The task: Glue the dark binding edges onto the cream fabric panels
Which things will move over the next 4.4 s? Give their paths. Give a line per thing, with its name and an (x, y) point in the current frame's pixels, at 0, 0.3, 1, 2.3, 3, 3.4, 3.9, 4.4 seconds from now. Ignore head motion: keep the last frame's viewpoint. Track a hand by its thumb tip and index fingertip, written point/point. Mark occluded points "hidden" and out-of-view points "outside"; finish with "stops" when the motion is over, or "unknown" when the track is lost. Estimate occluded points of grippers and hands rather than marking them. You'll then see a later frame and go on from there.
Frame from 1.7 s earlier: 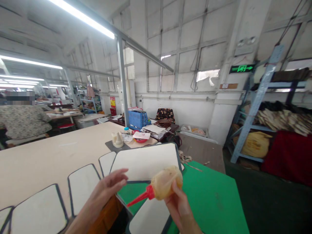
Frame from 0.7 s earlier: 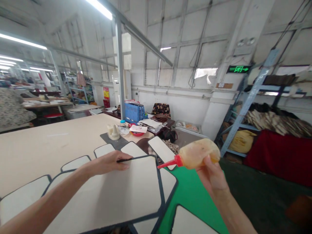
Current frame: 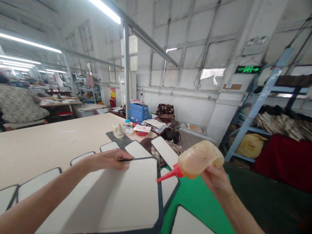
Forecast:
glue bottle with red nozzle: (197, 160) (200, 164) (204, 171) (197, 164) (187, 170) (185, 174) (183, 181) (184, 189)
cream panel with dark binding: (110, 197) (107, 197) (104, 196) (125, 189) (125, 193) (119, 197) (121, 196) (123, 187)
left hand: (133, 168)/(137, 173) (131, 169)/(139, 172) (127, 165)/(137, 165) (131, 161)/(138, 158) (130, 160)/(134, 161) (130, 156)/(131, 159) (132, 151)/(131, 154) (129, 146)/(128, 148)
right hand: (205, 162)/(201, 152) (208, 168)/(203, 154) (210, 175)/(205, 157) (201, 167)/(209, 156) (191, 171)/(197, 158) (189, 176)/(193, 162) (189, 184)/(193, 168) (187, 195)/(190, 175)

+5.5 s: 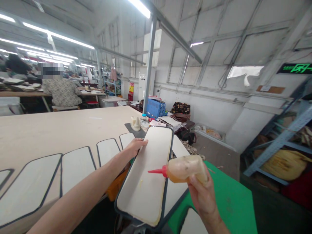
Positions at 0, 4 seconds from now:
glue bottle with red nozzle: (184, 169) (295, 230)
cream panel with dark binding: (146, 175) (232, 169)
left hand: (149, 140)/(149, 143) (173, 180)/(166, 170)
right hand: (190, 172)/(195, 159) (310, 229)/(302, 225)

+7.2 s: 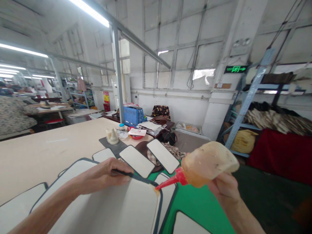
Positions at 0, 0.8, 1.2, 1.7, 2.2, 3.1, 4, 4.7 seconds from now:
glue bottle with red nozzle: (207, 164) (203, 171) (200, 176) (199, 184) (199, 183) (195, 169) (183, 162) (179, 169)
cream panel with dark binding: hidden (110, 208) (109, 215) (101, 219) (105, 210) (120, 192) (119, 196) (114, 204)
right hand: (213, 167)/(209, 152) (210, 176)/(209, 161) (207, 180)/(206, 167) (204, 182)/(198, 160) (204, 183)/(199, 163) (199, 172)/(207, 159) (187, 164)/(191, 153) (184, 171)/(183, 160)

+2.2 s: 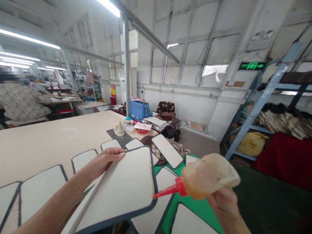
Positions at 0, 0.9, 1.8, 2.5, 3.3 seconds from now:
glue bottle with red nozzle: (208, 177) (204, 164) (191, 157) (187, 163) (190, 172)
cream panel with dark binding: (117, 192) (129, 178) (128, 182) (124, 188) (121, 192)
left hand: (127, 156)/(127, 157) (126, 153)/(127, 157) (124, 158)/(123, 159) (125, 155)/(123, 157) (132, 146)/(130, 147)
right hand: (214, 177)/(208, 158) (207, 167)/(216, 156) (196, 158)/(199, 149) (193, 164)/(192, 155) (196, 173)/(195, 161)

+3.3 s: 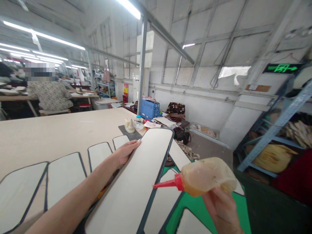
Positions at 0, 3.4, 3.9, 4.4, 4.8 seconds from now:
glue bottle with red nozzle: (206, 177) (175, 168) (174, 172) (186, 184) (214, 153)
cream panel with dark binding: (133, 185) (152, 148) (156, 149) (143, 152) (126, 168)
left hand: (144, 143)/(143, 144) (139, 154)/(144, 151) (152, 142)/(152, 134) (154, 139)/(156, 137) (143, 150)/(144, 154)
right hand: (214, 180)/(211, 167) (188, 168)/(182, 162) (185, 171)/(181, 164) (196, 180)/(186, 177) (223, 151)/(221, 146)

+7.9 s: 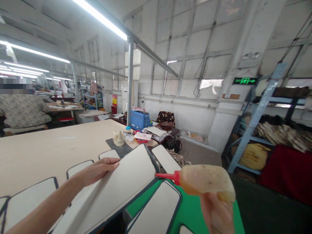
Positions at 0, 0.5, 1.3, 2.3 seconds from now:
glue bottle with red nozzle: (205, 181) (203, 178) (190, 181) (182, 191)
cream panel with dark binding: (112, 192) (120, 194) (119, 202) (108, 218)
left hand: (122, 166)/(130, 165) (126, 168)/(132, 166) (124, 172)/(128, 174) (122, 169)/(122, 172)
right hand: (210, 186)/(217, 172) (206, 180)/(215, 170) (193, 183)/(200, 170) (185, 195)/(190, 176)

